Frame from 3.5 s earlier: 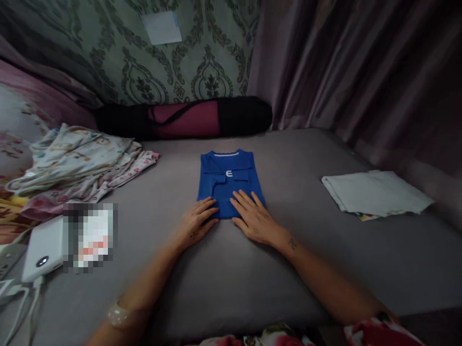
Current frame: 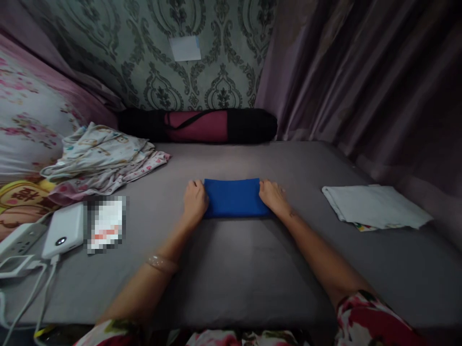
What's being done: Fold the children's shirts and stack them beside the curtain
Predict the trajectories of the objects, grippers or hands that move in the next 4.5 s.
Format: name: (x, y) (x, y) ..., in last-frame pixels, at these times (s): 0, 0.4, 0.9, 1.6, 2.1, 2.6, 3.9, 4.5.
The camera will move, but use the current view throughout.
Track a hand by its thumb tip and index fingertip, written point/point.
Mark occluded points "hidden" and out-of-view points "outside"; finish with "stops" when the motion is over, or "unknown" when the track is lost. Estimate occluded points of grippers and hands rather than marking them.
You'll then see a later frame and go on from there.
left hand: (203, 188)/(204, 186) (230, 192)/(226, 182) (230, 193)/(224, 183) (224, 190)/(214, 180) (215, 194)/(208, 186) (204, 199)/(200, 192) (187, 194)/(189, 188) (190, 193)/(193, 188)
right hand: (260, 183)/(261, 186) (233, 194)/(230, 183) (234, 194)/(232, 183) (246, 188)/(251, 178) (244, 188)/(248, 177) (237, 190)/(240, 180) (193, 199)/(198, 187) (196, 195)/(201, 183)

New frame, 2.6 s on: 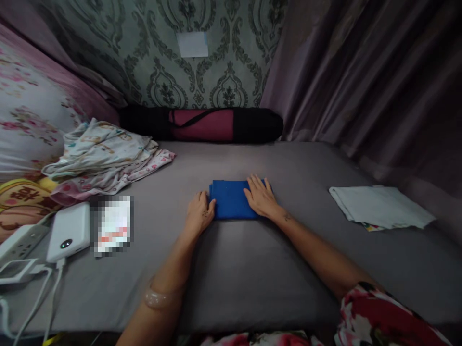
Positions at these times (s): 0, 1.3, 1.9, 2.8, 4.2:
blue child's shirt: (235, 199) (246, 199) (245, 199) (243, 200) (242, 202)
left hand: (213, 199)/(208, 192) (196, 194)/(197, 188) (198, 194)/(201, 188) (231, 207)/(225, 193) (227, 190)/(225, 185)
right hand: (246, 191)/(248, 180) (202, 199)/(206, 187) (206, 195)/(210, 183) (240, 195)/(243, 185) (257, 187)/(257, 183)

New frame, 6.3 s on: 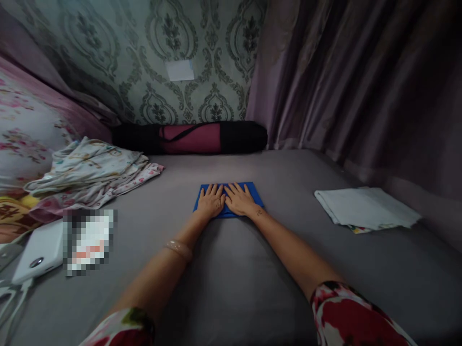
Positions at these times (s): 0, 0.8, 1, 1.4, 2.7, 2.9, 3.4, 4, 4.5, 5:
left hand: (224, 196)/(222, 186) (208, 205)/(205, 194) (202, 207)/(201, 196) (189, 208)/(191, 197) (186, 208)/(190, 197) (192, 207)/(197, 198) (202, 212)/(207, 208) (213, 218)/(216, 210) (219, 196)/(221, 186) (218, 197)/(213, 186)
right hand: (226, 198)/(225, 187) (234, 192)/(240, 181) (233, 193)/(238, 183) (232, 190)/(234, 181) (192, 197)/(197, 188) (203, 193)/(205, 184) (214, 201)/(216, 190) (237, 194)/(241, 185) (223, 196)/(224, 186) (237, 190)/(240, 182)

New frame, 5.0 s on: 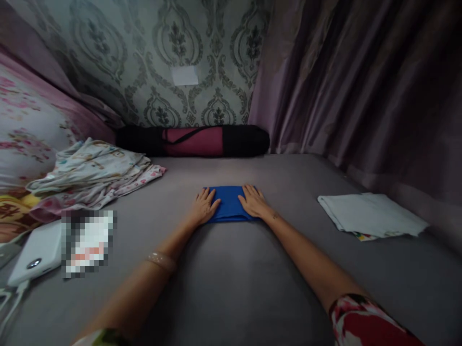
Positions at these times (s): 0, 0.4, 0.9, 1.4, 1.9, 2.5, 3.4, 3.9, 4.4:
blue child's shirt: (230, 204) (229, 202) (230, 203) (230, 202) (231, 197) (253, 207) (259, 228) stops
left hand: (220, 200)/(214, 189) (218, 202)/(215, 193) (218, 227)/(225, 215) (207, 221)/(218, 216) (203, 206)/(209, 199) (222, 188)/(221, 186) (234, 221)/(225, 228) (236, 222)/(228, 227) (242, 217)/(239, 217)
right hand: (238, 194)/(242, 185) (239, 201)/(240, 190) (241, 228)/(232, 215) (258, 219)/(244, 214) (262, 207)/(250, 202) (288, 196)/(278, 191) (291, 221)/(296, 230) (285, 221)/(289, 224) (287, 219)/(293, 222)

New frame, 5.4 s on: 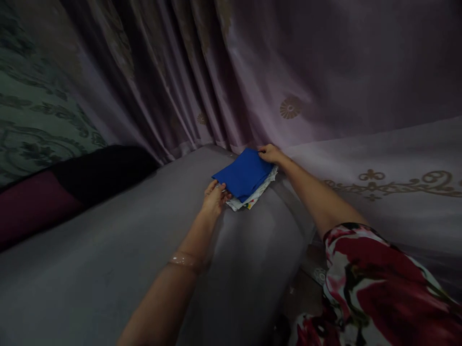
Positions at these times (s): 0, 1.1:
left hand: (226, 184)/(219, 179) (236, 193)/(227, 190)
right hand: (260, 155)/(255, 155) (262, 162)/(264, 163)

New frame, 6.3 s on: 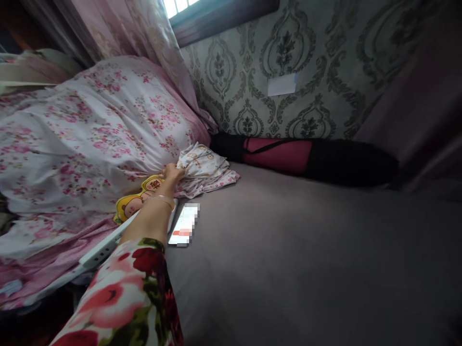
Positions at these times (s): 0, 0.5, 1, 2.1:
white cartoon-print child's shirt: hidden (203, 162) (219, 156) (284, 234)

